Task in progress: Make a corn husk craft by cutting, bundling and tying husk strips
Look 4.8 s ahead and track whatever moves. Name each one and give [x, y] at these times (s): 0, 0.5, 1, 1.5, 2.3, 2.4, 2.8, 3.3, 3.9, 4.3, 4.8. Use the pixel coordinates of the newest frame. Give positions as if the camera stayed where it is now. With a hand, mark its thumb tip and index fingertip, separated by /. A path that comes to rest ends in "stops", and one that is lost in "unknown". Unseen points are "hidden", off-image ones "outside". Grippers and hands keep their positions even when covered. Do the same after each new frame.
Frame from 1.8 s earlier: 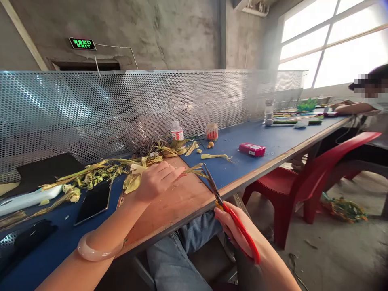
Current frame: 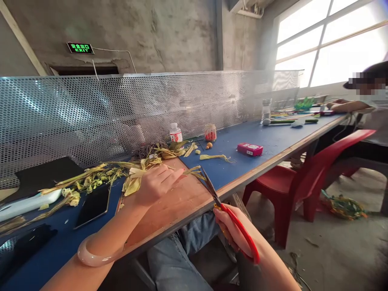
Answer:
right hand: [214, 208]/[222, 224] [215, 209]/[224, 226] [215, 207]/[225, 225] [219, 205]/[225, 222] [219, 215]/[223, 228] [219, 214]/[223, 228] [220, 214]/[226, 228] [218, 214]/[223, 229] [216, 215]/[221, 230] stops

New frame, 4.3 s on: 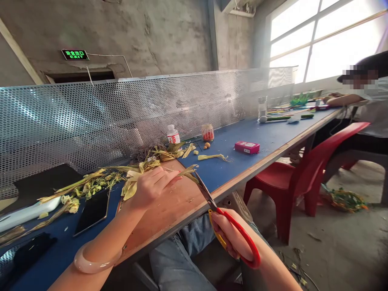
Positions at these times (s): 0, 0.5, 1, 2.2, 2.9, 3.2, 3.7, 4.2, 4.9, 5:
red and yellow handled scissors: [219, 213] [219, 213] [218, 213] [221, 207] [212, 208] [220, 202] [223, 206] stops
corn husk bundle: [178, 175] [179, 175] [179, 177] [169, 164] [160, 170] [176, 178] [176, 177] [178, 179] stops
left hand: [176, 178]/[179, 173] [176, 180]/[180, 174] [176, 182]/[181, 176] [171, 167]/[171, 165] [165, 161]/[170, 168] [178, 178]/[180, 175] [175, 179]/[179, 173] [175, 180]/[181, 175] stops
right hand: [213, 212]/[218, 231] [212, 215]/[219, 230] [212, 217]/[218, 229] [213, 209]/[224, 223] [204, 215]/[216, 222] [210, 207]/[217, 216] [217, 210]/[223, 222] [217, 213]/[222, 224] stops

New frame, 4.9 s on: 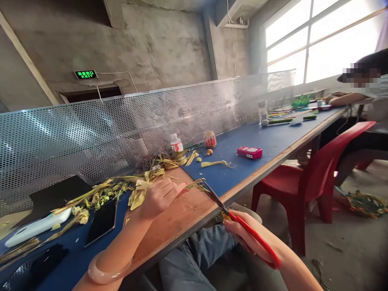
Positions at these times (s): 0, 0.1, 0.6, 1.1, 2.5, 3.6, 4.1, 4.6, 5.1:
red and yellow handled scissors: [229, 214] [229, 214] [228, 215] [224, 216] [223, 218] [222, 220] [220, 219] [226, 193] [215, 178]
corn husk bundle: [184, 188] [184, 187] [184, 187] [183, 183] [182, 184] [185, 188] [186, 191] [173, 175] [150, 176]
left hand: [180, 190]/[186, 184] [181, 190]/[186, 185] [180, 189]/[185, 183] [181, 187]/[184, 183] [180, 188]/[184, 182] [182, 191]/[187, 187] [184, 193]/[190, 189] [176, 179]/[176, 177] [145, 163]/[151, 166]
right hand: [224, 220]/[231, 233] [224, 220]/[231, 233] [224, 219]/[233, 234] [218, 218]/[226, 235] [216, 222]/[227, 236] [217, 225]/[225, 237] [215, 224]/[227, 236] [222, 192]/[233, 198] [202, 167]/[202, 165]

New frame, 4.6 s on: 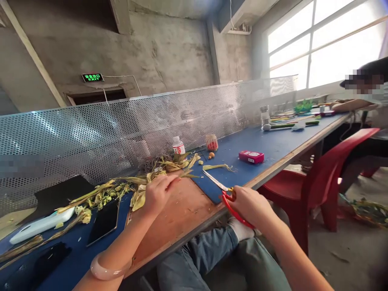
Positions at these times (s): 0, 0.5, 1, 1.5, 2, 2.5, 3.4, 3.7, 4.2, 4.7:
red and yellow handled scissors: [228, 196] [214, 181] [194, 165] stops
corn husk bundle: [176, 177] [153, 177] [150, 177] [150, 179] [151, 179] [151, 180] [143, 180] [143, 187] [149, 183] [148, 183]
left hand: [178, 181]/[178, 179] [149, 164]/[154, 168] [146, 164]/[151, 168] [145, 165]/[151, 168] [148, 166]/[154, 170] [147, 167]/[154, 171] [144, 168]/[144, 178] [144, 173]/[146, 185] [146, 167]/[149, 179] [149, 169]/[151, 179]
right hand: [223, 195]/[234, 202] [204, 170]/[204, 168] unknown

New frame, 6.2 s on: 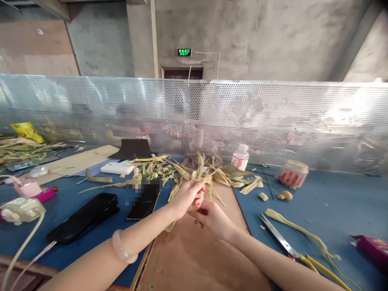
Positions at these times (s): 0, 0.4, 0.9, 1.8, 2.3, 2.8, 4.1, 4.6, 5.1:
red and yellow handled scissors: [297, 255] [297, 255] [297, 255] [297, 255] [297, 255] [297, 255] [297, 255] [304, 272] [301, 276]
corn husk bundle: [197, 188] [157, 161] [116, 157] [105, 178] [108, 182] [110, 185] [135, 196] [144, 201] [146, 203]
thin black string: hidden hidden hidden hidden hidden hidden [182, 210] [183, 221] [182, 225]
left hand: [206, 179]/[202, 190] [165, 151]/[156, 162] [120, 143]/[118, 151] [113, 186]/[112, 192] [111, 194]/[110, 194] [123, 190]/[118, 193] [157, 196]/[155, 203] [166, 193]/[164, 207] [167, 216]/[167, 214]
right hand: [190, 213]/[193, 220] [188, 193]/[189, 201] [151, 189]/[149, 193] [107, 216]/[105, 215] [110, 214]/[107, 220] [127, 163]/[126, 166] [243, 218]/[243, 225] [294, 263]/[297, 260] [289, 261]/[294, 265]

